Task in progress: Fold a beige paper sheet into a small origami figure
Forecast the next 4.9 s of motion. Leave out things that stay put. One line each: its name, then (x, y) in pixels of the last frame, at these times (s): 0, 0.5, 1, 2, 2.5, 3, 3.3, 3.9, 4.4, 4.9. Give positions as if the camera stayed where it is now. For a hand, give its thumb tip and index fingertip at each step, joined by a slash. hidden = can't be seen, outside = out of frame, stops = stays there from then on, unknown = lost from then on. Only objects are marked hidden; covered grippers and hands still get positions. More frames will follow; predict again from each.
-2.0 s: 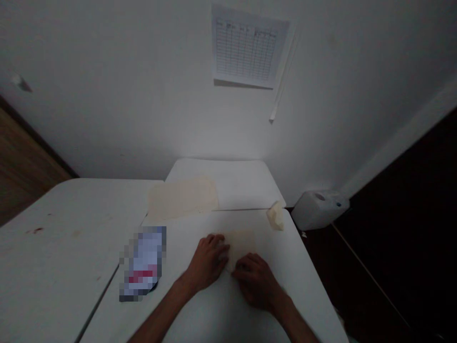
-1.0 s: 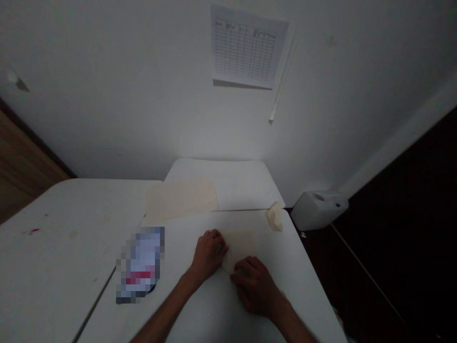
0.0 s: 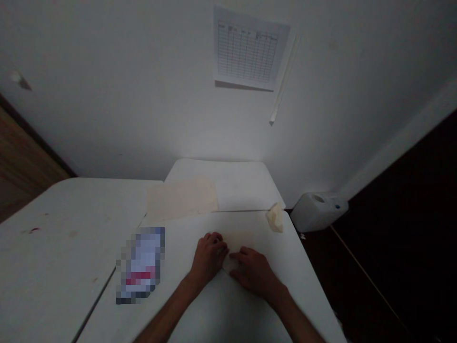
left hand: (225, 249)/(228, 250) (225, 249)/(228, 251) (218, 261)/(228, 257) (213, 274)/(223, 264) (203, 261)/(208, 251) (201, 262)/(206, 250) (212, 279)/(225, 268) (226, 266)/(227, 265) (227, 270)/(229, 262) (221, 264)/(229, 258)
right hand: (234, 274)/(230, 259) (235, 278)/(230, 247) (234, 279)/(230, 246) (234, 280)/(230, 246) (234, 280)/(230, 247) (235, 280)/(230, 247) (235, 280)/(231, 247) (247, 273)/(238, 256) (238, 272)/(233, 253) (234, 278)/(230, 247)

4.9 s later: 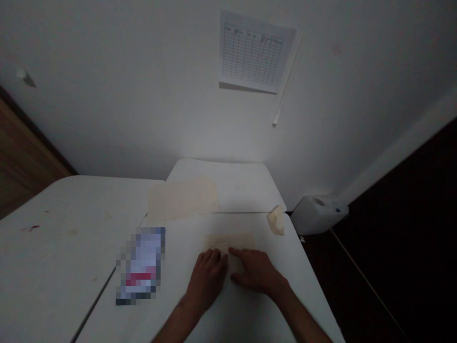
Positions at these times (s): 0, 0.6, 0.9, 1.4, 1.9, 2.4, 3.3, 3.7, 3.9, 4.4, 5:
left hand: (221, 266)/(229, 260) (224, 267)/(222, 251) (219, 266)/(217, 252) (207, 272)/(216, 258) (215, 285)/(230, 274) (200, 262)/(206, 250) (223, 272)/(226, 259) (222, 271)/(229, 268) (227, 277)/(231, 271) (229, 276)/(232, 270) (215, 269)/(223, 256)
right hand: (235, 280)/(230, 249) (234, 281)/(231, 249) (234, 282)/(231, 249) (234, 282)/(231, 249) (232, 281)/(231, 249) (234, 282)/(231, 248) (253, 265)/(250, 247) (253, 259)/(254, 242) (255, 256)/(255, 241) (256, 266)/(252, 250) (248, 266)/(240, 267)

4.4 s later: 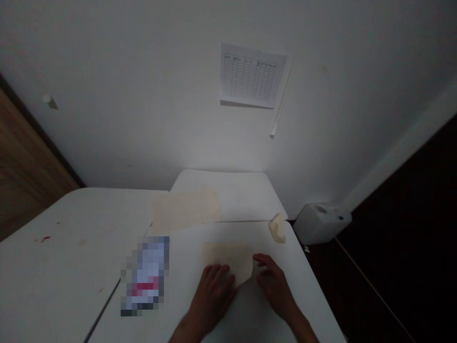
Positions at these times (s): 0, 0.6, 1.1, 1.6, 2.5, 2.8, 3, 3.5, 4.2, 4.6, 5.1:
left hand: (232, 286)/(235, 280) (218, 279)/(226, 266) (219, 284)/(229, 266) (223, 286)/(228, 283) (224, 288)/(229, 276) (224, 288)/(229, 275) (225, 288)/(231, 273) (223, 284)/(230, 278) (225, 288)/(229, 275) stops
right hand: (259, 275)/(254, 258) (250, 276)/(243, 276) (240, 268)/(235, 259) (235, 263)/(232, 253) (235, 263)/(230, 248) (234, 262)/(229, 247) (234, 261)/(229, 247) stops

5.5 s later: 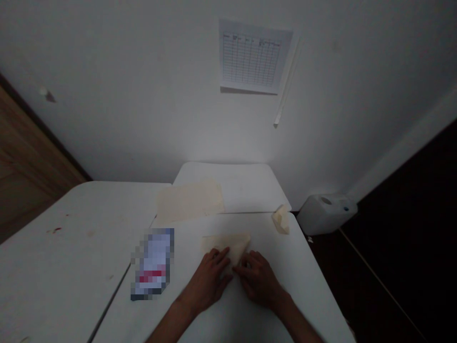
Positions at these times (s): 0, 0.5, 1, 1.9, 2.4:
right hand: (243, 277)/(234, 272) (244, 278)/(236, 269) (251, 256)/(247, 252) (248, 257)/(244, 250) (252, 252)/(249, 242)

